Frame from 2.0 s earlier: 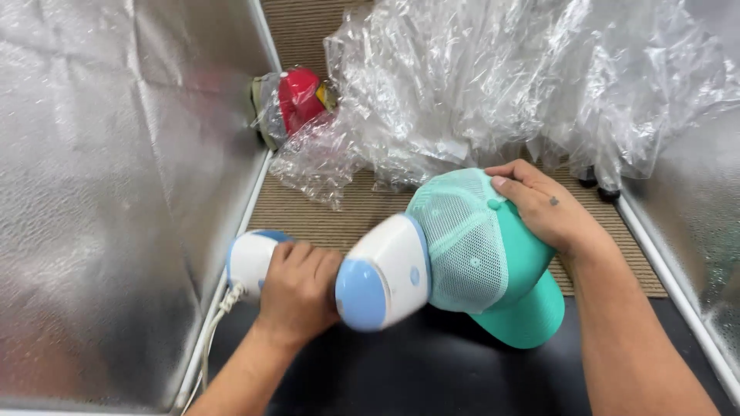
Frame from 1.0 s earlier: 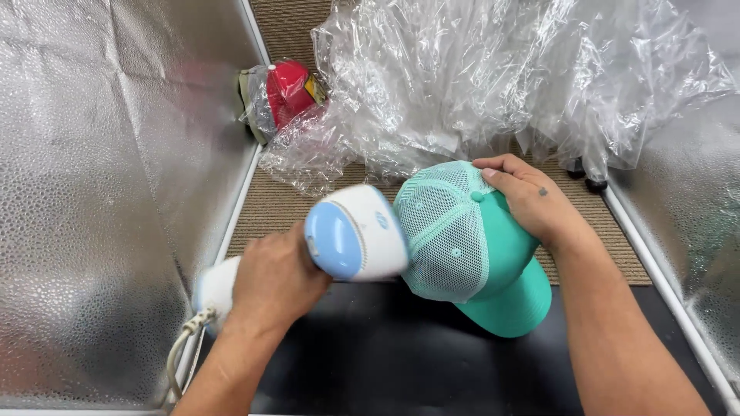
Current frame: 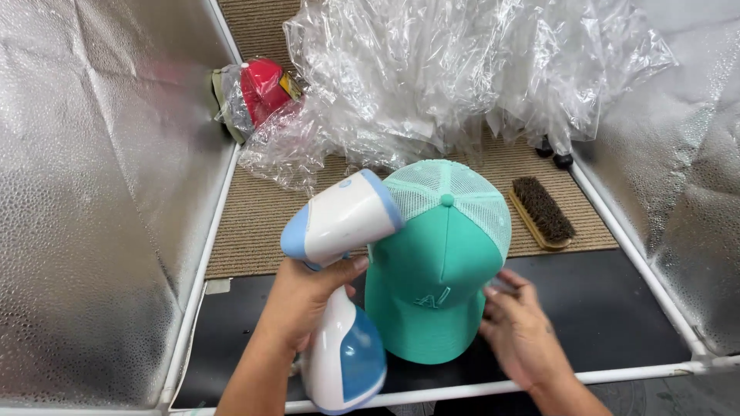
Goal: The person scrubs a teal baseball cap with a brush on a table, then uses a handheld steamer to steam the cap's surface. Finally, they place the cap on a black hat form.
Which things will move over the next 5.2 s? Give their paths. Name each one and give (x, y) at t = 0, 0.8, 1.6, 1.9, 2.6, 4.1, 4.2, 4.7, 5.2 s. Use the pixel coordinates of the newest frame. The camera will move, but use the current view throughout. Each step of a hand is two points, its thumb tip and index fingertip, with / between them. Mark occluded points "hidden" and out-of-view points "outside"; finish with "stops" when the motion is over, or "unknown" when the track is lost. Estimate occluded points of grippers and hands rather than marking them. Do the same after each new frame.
white and blue handheld steamer: (338, 289) (329, 305) (334, 291) (350, 410) (395, 402) (381, 384) (404, 363) (355, 350) (371, 315)
teal mesh baseball cap: (437, 260) (436, 270) (429, 249) (434, 244) (434, 240) (417, 234) (414, 233) (425, 242) (443, 278)
left hand: (363, 264)/(353, 237) (387, 263)/(379, 253) (378, 241)/(366, 233) (391, 343)/(335, 293) (387, 316)/(388, 329) (405, 306)/(416, 287) (439, 296)/(444, 278) (373, 333)/(332, 297) (372, 257)/(367, 265)
right hand: (491, 290)/(496, 269) (450, 174)/(443, 161) (447, 152)/(436, 145) (453, 157)/(441, 150) (456, 160)/(445, 154) (454, 167)/(446, 168) (452, 166)/(447, 168) (478, 143)/(465, 142) (501, 249)/(503, 219)

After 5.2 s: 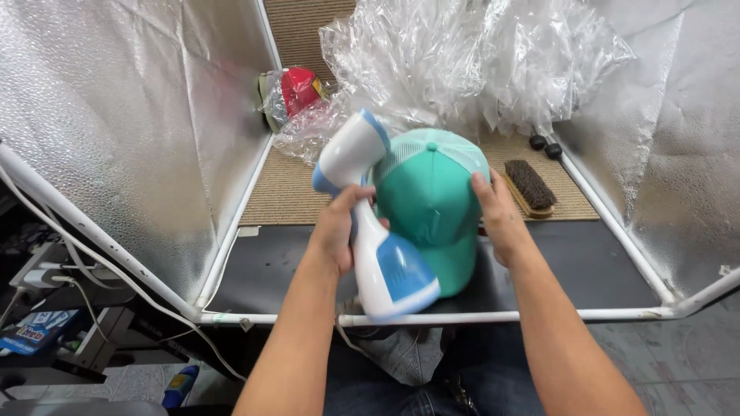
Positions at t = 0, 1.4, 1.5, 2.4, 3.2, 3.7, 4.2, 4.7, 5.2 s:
white and blue handheld steamer: (370, 222) (363, 147) (350, 150) (305, 184) (257, 139) (258, 148) stops
teal mesh baseball cap: (432, 210) (447, 238) (448, 233) (448, 232) (443, 234) (445, 236) (433, 240) (434, 236) (434, 232)
left hand: (375, 191)/(372, 203) (378, 170)/(364, 145) (362, 173)/(352, 148) (328, 162)/(302, 153) (279, 148)/(247, 147) (397, 250)/(367, 214) (399, 214)/(371, 194) (401, 205)/(365, 185) (400, 206)/(363, 186)
right hand: (474, 171)/(485, 169) (460, 151)/(453, 150) (461, 154)/(458, 151) (465, 154)/(460, 151) (464, 154)/(457, 155) (494, 163)/(472, 164) (484, 186)/(485, 194) (471, 193)/(482, 166) (469, 200)/(480, 160)

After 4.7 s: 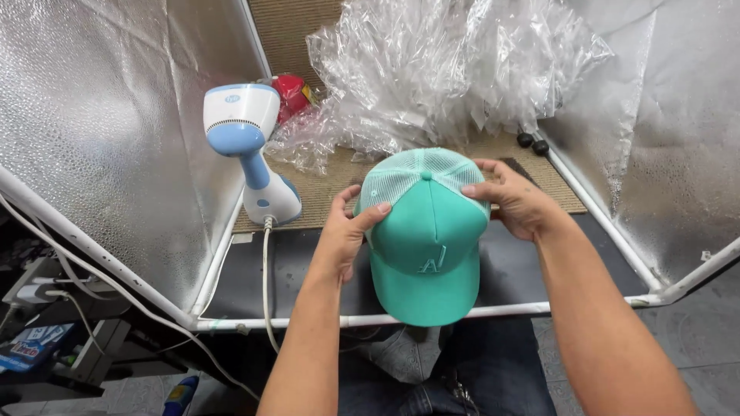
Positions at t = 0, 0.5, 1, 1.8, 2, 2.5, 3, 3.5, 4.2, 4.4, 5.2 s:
teal mesh baseball cap: (424, 235) (424, 230) (424, 232) (412, 179) (414, 178) (419, 182) (434, 241) (417, 261) (441, 271) (448, 268) (433, 286)
left hand: (390, 204)/(356, 187) (390, 206)/(354, 188) (406, 231)/(352, 204) (399, 177)/(355, 148) (398, 178)/(357, 151) (403, 191)/(359, 156) (441, 251)/(419, 193) (442, 220)/(434, 204) (370, 203)/(359, 183) (381, 245)/(372, 227) (356, 247)/(360, 241)
right hand: (458, 190)/(469, 165) (456, 198)/(467, 159) (453, 187)/(467, 171) (430, 150)/(462, 126) (433, 136)/(457, 132) (442, 134)/(458, 125) (480, 184)/(463, 190) (439, 234)/(432, 203) (476, 241)/(454, 218) (477, 238)/(451, 218) (501, 240)/(470, 228)

